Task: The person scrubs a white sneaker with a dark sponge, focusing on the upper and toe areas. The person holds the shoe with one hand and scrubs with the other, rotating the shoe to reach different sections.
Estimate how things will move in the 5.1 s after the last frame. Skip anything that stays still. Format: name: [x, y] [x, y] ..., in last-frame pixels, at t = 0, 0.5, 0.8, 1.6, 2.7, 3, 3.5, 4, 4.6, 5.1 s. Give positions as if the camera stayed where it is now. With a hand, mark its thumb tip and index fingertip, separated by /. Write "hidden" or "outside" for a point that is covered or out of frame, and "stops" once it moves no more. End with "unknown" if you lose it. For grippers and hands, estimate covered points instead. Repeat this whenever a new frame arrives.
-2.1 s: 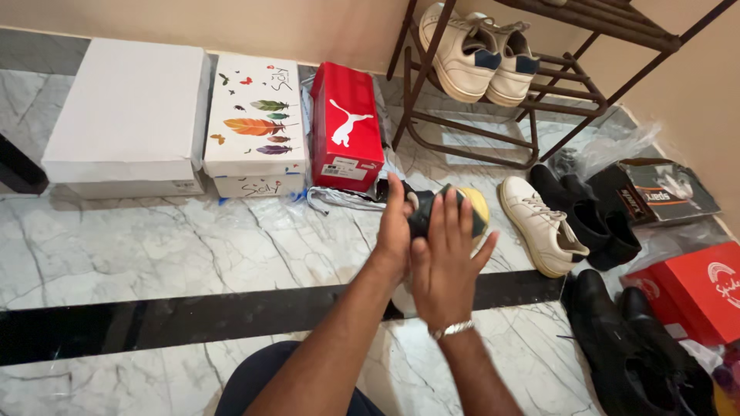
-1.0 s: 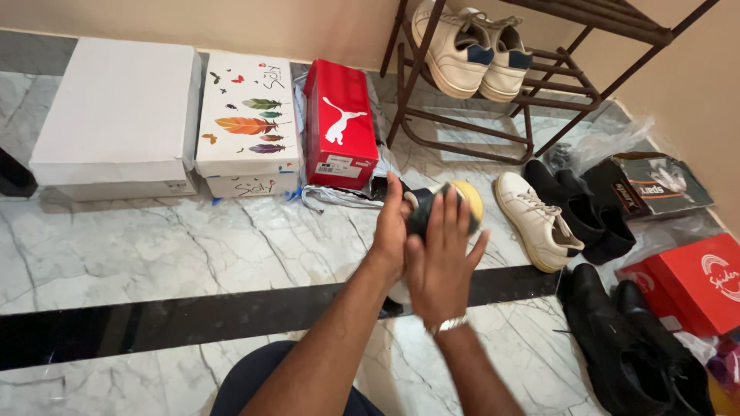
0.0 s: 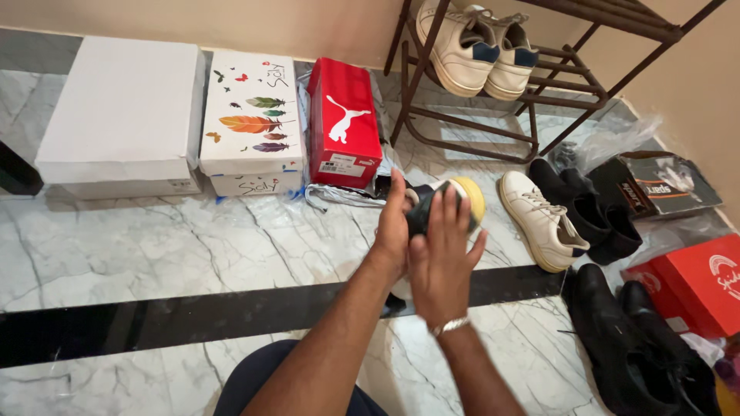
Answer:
white sneaker with yellowish sole: [438, 223] [439, 227] [429, 239] [421, 220] [410, 240] [402, 243] [404, 250] [408, 254] [414, 271] [436, 274]
dark green scouring sponge: [436, 210] [439, 210] [433, 198] [455, 235] [461, 253] [469, 263] [470, 293] [468, 287] [485, 277] [510, 267]
left hand: [391, 172]/[428, 196] [393, 173]/[447, 191] [391, 180]/[444, 198] [454, 210]/[436, 236] [457, 288]/[459, 282] [449, 290]/[450, 281] [460, 303]/[453, 290] [448, 299]/[451, 286] [396, 292]/[402, 237] [439, 295]/[407, 258]
right hand: [417, 237]/[442, 198] [411, 230]/[441, 191] [423, 207]/[441, 185] [464, 242]/[470, 214] [449, 259]/[451, 238] [456, 261]/[465, 239] [476, 285]/[471, 270] [478, 272]/[461, 270] [503, 266]/[486, 265] [530, 259]/[510, 255]

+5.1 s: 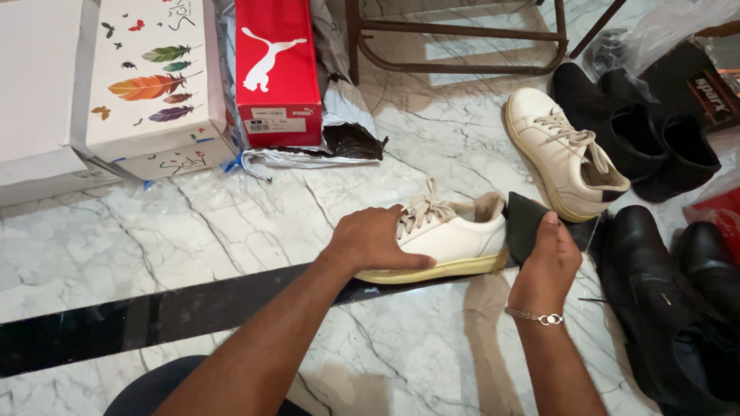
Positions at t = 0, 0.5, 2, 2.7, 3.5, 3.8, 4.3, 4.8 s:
white sneaker with yellowish sole: [428, 242] [426, 237] [421, 216] [426, 225] stops
dark green scouring sponge: [526, 226] [481, 215] [464, 227] [454, 222] [486, 219] [455, 228] [466, 224] [475, 221]
left hand: [427, 270]/[395, 222] [438, 249]/[401, 213] [417, 211]/[390, 206] [418, 218]/[394, 213] [403, 209]/[399, 216] [399, 209]/[396, 219] stops
right hand: [554, 215]/[527, 209] [490, 227]/[489, 213] [453, 247]/[453, 224] [445, 243]/[440, 224] [471, 235]/[479, 216] [446, 252]/[445, 236] [453, 247]/[455, 231] [462, 240]/[465, 225]

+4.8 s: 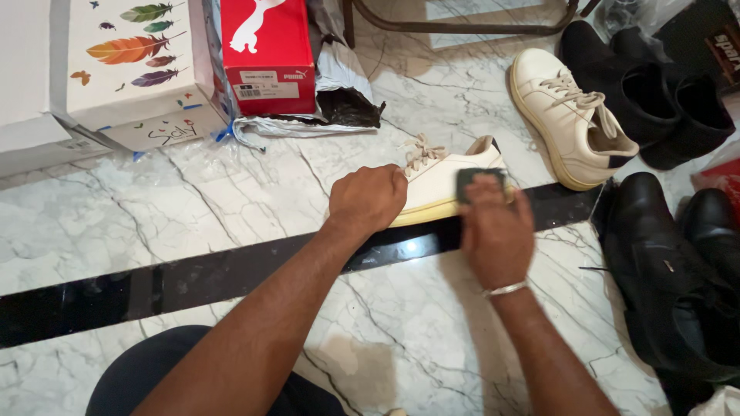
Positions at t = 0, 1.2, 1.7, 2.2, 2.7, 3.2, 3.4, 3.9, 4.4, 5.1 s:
dark green scouring sponge: [480, 185] [435, 199] [434, 198] [432, 200] [432, 200] [431, 200] [485, 181] [483, 185] [476, 186] [432, 196]
right hand: [466, 205]/[469, 189] [422, 227]/[423, 205] [422, 227]/[423, 205] [417, 233]/[419, 209] [418, 235]/[419, 210] [417, 232]/[419, 210] [474, 200]/[480, 184] [470, 200]/[477, 188] [463, 203]/[469, 187] [425, 225]/[426, 207]

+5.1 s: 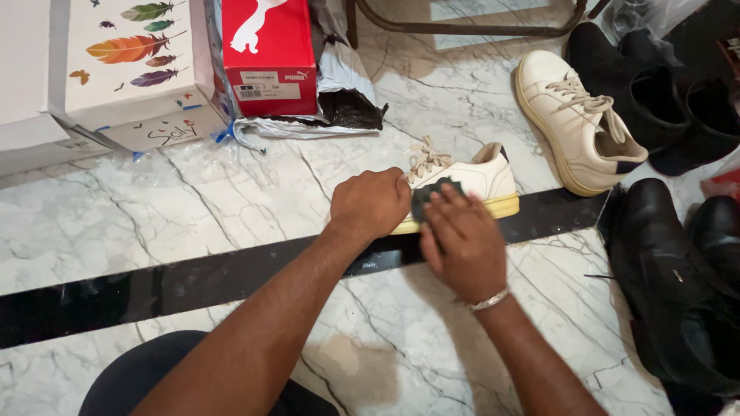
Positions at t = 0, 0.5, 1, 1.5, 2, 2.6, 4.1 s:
dark green scouring sponge: [436, 198] [461, 190] [480, 184] [489, 182] [491, 182] [448, 189] [454, 184]
right hand: [428, 227]/[430, 209] [449, 212]/[451, 198] [467, 202]/[470, 187] [478, 197]/[482, 183] [478, 196]/[482, 182] [433, 215]/[436, 199] [446, 204]/[446, 192]

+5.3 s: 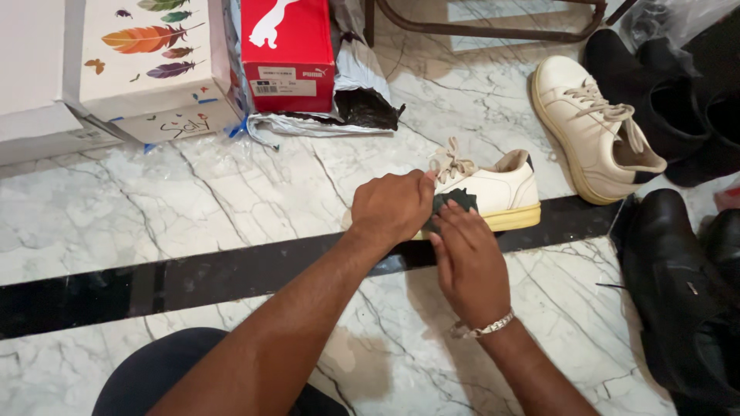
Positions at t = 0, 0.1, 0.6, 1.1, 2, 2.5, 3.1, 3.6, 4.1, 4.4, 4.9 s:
dark green scouring sponge: [453, 207] [458, 205] [475, 202] [498, 198] [492, 190] [503, 184] [458, 192] [457, 194] [469, 186] [455, 196] [452, 205]
right hand: [437, 240]/[437, 223] [450, 233]/[451, 219] [461, 226]/[465, 214] [479, 219]/[486, 202] [475, 212]/[478, 197] [485, 205]/[489, 190] [439, 221]/[439, 203] [442, 221]/[441, 203] [461, 210]/[459, 194] [432, 224]/[432, 206] [429, 242]/[429, 221]

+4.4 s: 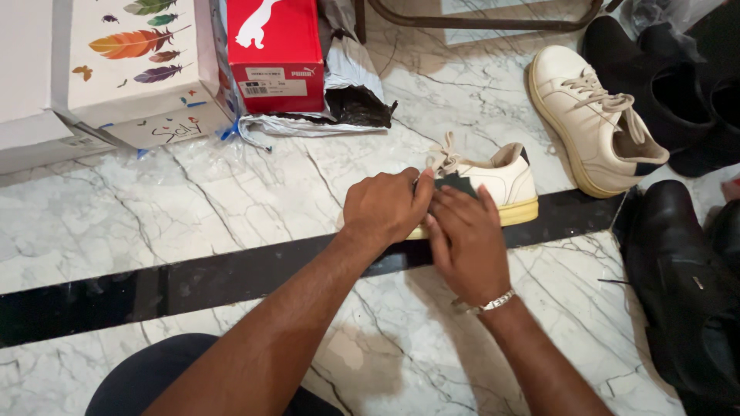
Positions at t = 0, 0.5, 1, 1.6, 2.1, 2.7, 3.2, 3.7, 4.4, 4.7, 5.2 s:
dark green scouring sponge: [452, 190] [449, 199] [439, 201] [488, 198] [513, 191] [487, 201] [462, 200] [454, 199] [477, 186] [502, 178] [495, 186]
left hand: [427, 174]/[413, 193] [427, 172]/[418, 188] [403, 170]/[394, 198] [417, 173]/[405, 203] stops
right hand: [429, 219]/[428, 200] [425, 238]/[425, 216] [425, 238]/[424, 211] [476, 224]/[478, 207] [494, 213]/[499, 195] [463, 225]/[470, 204] [443, 234]/[447, 212] [436, 235]/[439, 212] [459, 210]/[459, 196] [487, 200]/[486, 184] [475, 207]/[478, 190]

